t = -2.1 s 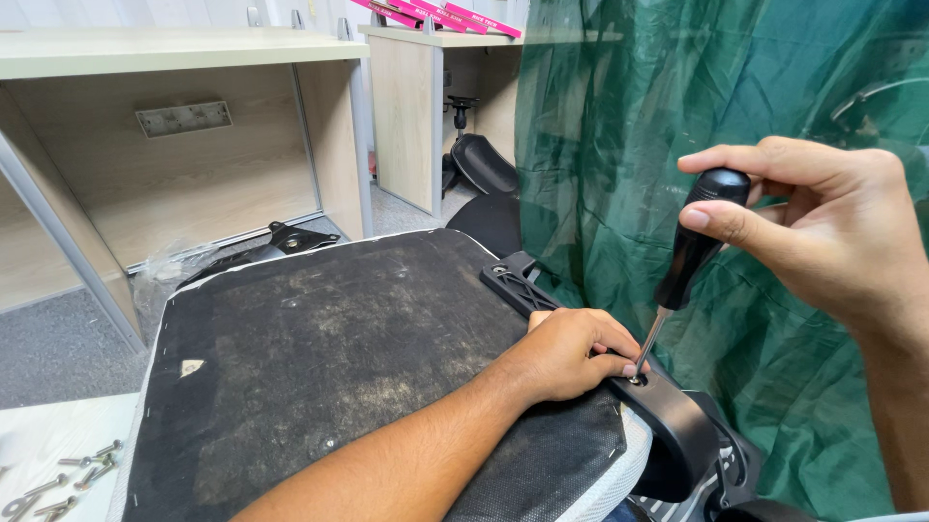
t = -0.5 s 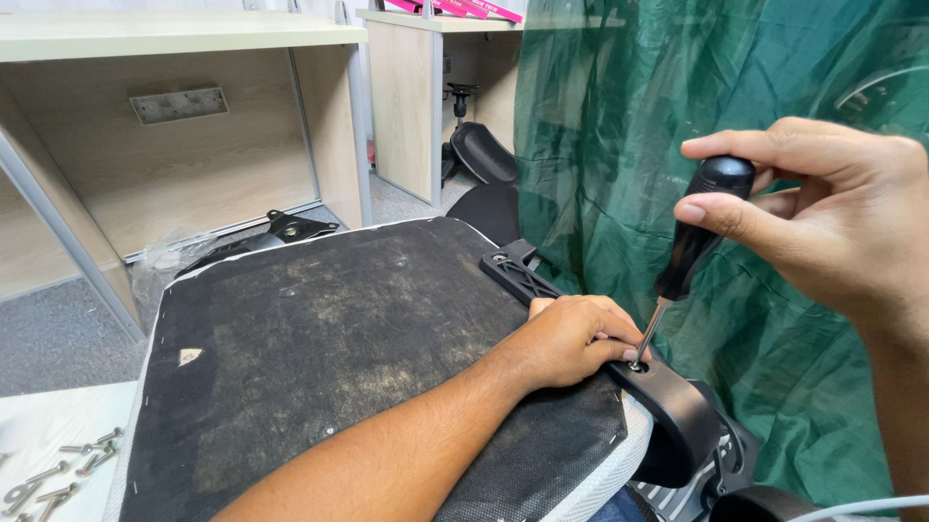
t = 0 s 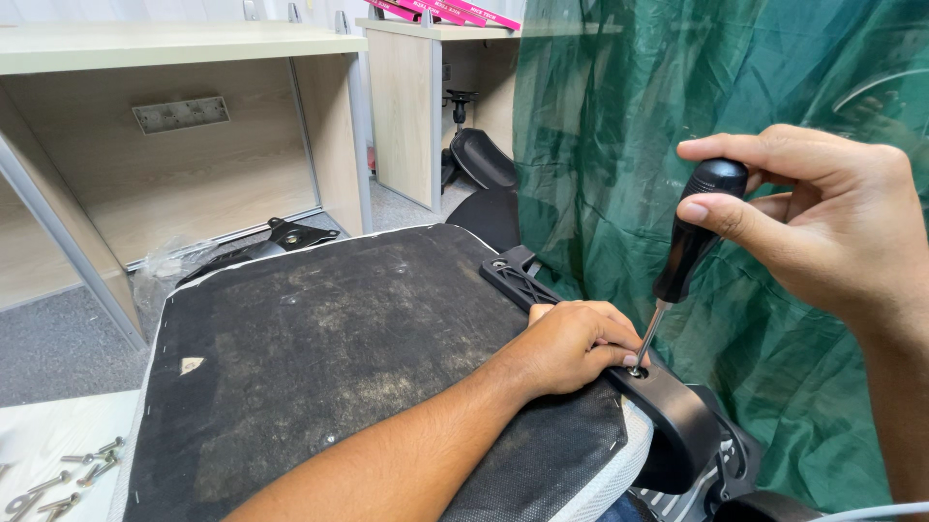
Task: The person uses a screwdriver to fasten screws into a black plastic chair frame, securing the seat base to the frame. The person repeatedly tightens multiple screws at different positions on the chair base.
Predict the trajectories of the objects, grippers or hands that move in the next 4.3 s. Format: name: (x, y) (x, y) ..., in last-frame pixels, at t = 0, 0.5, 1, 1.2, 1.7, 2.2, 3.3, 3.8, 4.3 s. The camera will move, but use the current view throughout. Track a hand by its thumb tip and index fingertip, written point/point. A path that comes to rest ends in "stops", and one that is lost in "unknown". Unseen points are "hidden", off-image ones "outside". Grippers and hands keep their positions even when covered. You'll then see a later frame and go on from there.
left hand: (636, 362)/(645, 365) (630, 359)/(642, 359) (624, 362)/(633, 361) (623, 361)/(632, 360) (627, 368)/(633, 358) (627, 366)/(635, 358) (617, 357)/(631, 356) (618, 356)/(631, 357) (624, 363)/(631, 357)
right hand: (691, 205)/(688, 146) (700, 187)/(693, 144) (716, 207)/(682, 160) (715, 189)/(680, 150) (706, 201)/(667, 152) (721, 189)/(684, 153) (751, 156)/(705, 139) (740, 158)/(704, 155) (736, 166)/(694, 156)

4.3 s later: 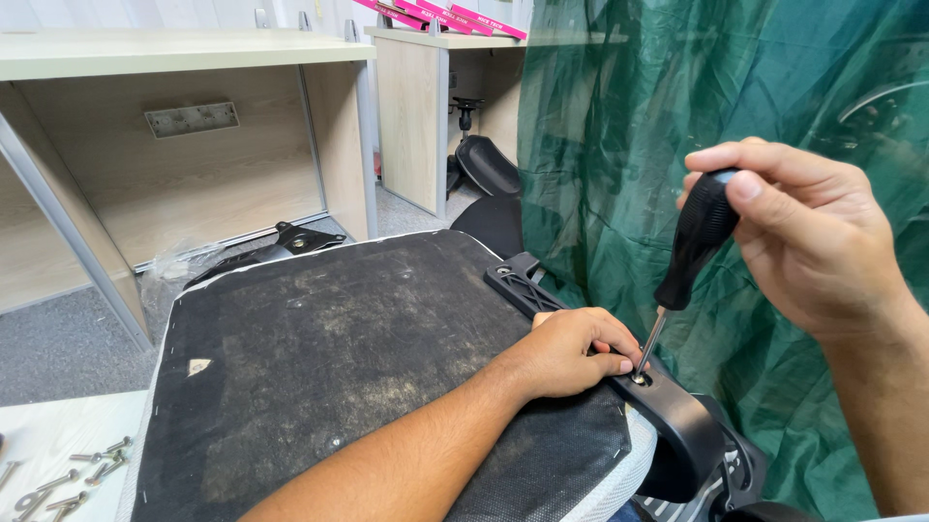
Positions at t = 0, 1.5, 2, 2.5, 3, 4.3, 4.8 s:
black-handled screwdriver: (682, 271) (692, 264) (692, 262) (695, 264) stops
right hand: (741, 177)/(699, 167) (771, 153)/(722, 152) (764, 153)/(717, 142) (766, 153)/(713, 140) (778, 159)/(726, 147) (751, 166)/(734, 144) (749, 160)/(732, 139)

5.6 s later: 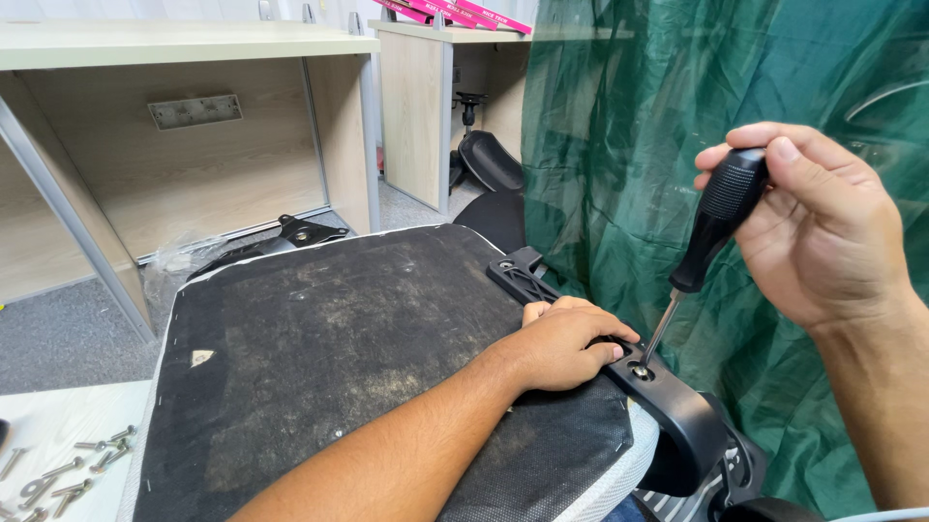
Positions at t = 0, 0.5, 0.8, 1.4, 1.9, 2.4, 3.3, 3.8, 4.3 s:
right hand: (784, 143)/(743, 146) (776, 142)/(741, 144) (791, 146)/(744, 139) (778, 147)/(741, 146) (783, 149)/(748, 153) (780, 149)/(749, 152) (794, 143)/(752, 138) (797, 152)/(768, 156) (796, 161)/(777, 162)

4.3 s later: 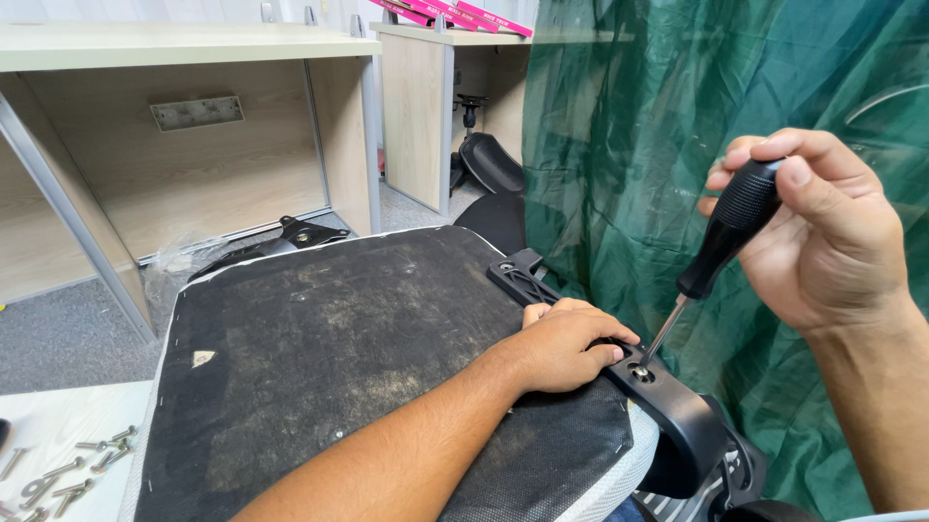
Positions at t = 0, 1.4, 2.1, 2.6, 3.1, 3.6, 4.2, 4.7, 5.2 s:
right hand: (794, 164)/(775, 165) (799, 152)/(746, 163) (789, 147)/(732, 146) (796, 140)/(749, 155) (799, 142)/(753, 153) (805, 143)/(762, 163) (808, 145)/(764, 163) (800, 144)/(742, 154) (808, 139)/(757, 156)

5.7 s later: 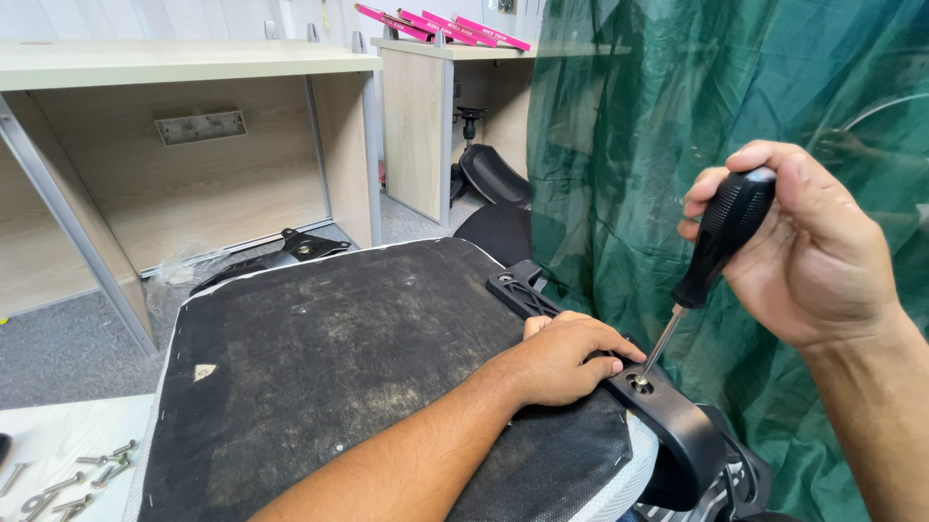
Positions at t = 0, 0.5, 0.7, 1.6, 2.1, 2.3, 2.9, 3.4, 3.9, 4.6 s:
right hand: (794, 162)/(745, 175) (783, 155)/(738, 162) (770, 164)/(744, 170) (773, 163)/(747, 163) (782, 162)/(758, 162) (809, 150)/(761, 147) (789, 161)/(755, 168) (787, 166)/(747, 173) (799, 159)/(753, 183) (811, 156)/(759, 172)

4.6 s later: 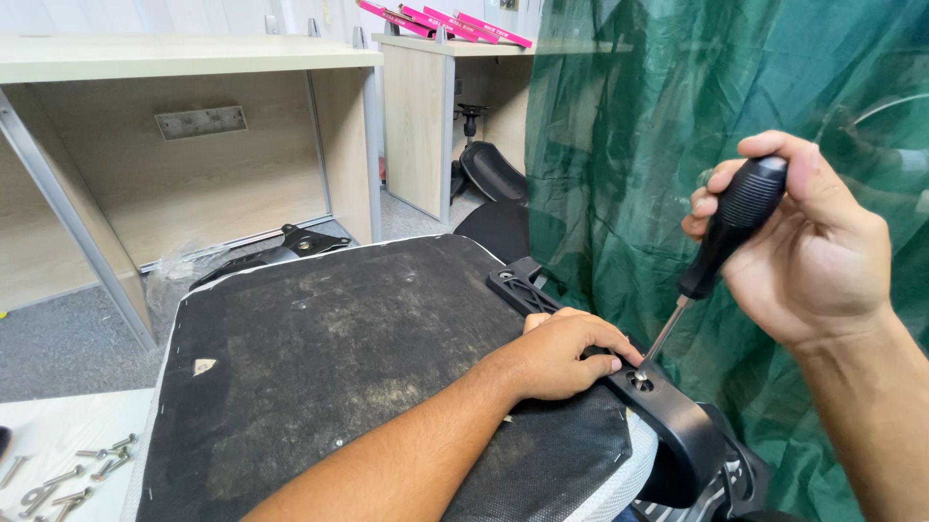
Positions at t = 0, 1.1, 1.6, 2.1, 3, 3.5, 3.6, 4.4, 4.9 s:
right hand: (815, 152)/(762, 167) (804, 150)/(762, 137) (772, 161)/(754, 144) (801, 152)/(768, 158) (795, 161)/(762, 166) (797, 157)/(768, 166) (801, 157)/(769, 165) (822, 142)/(769, 162) (814, 151)/(769, 167)

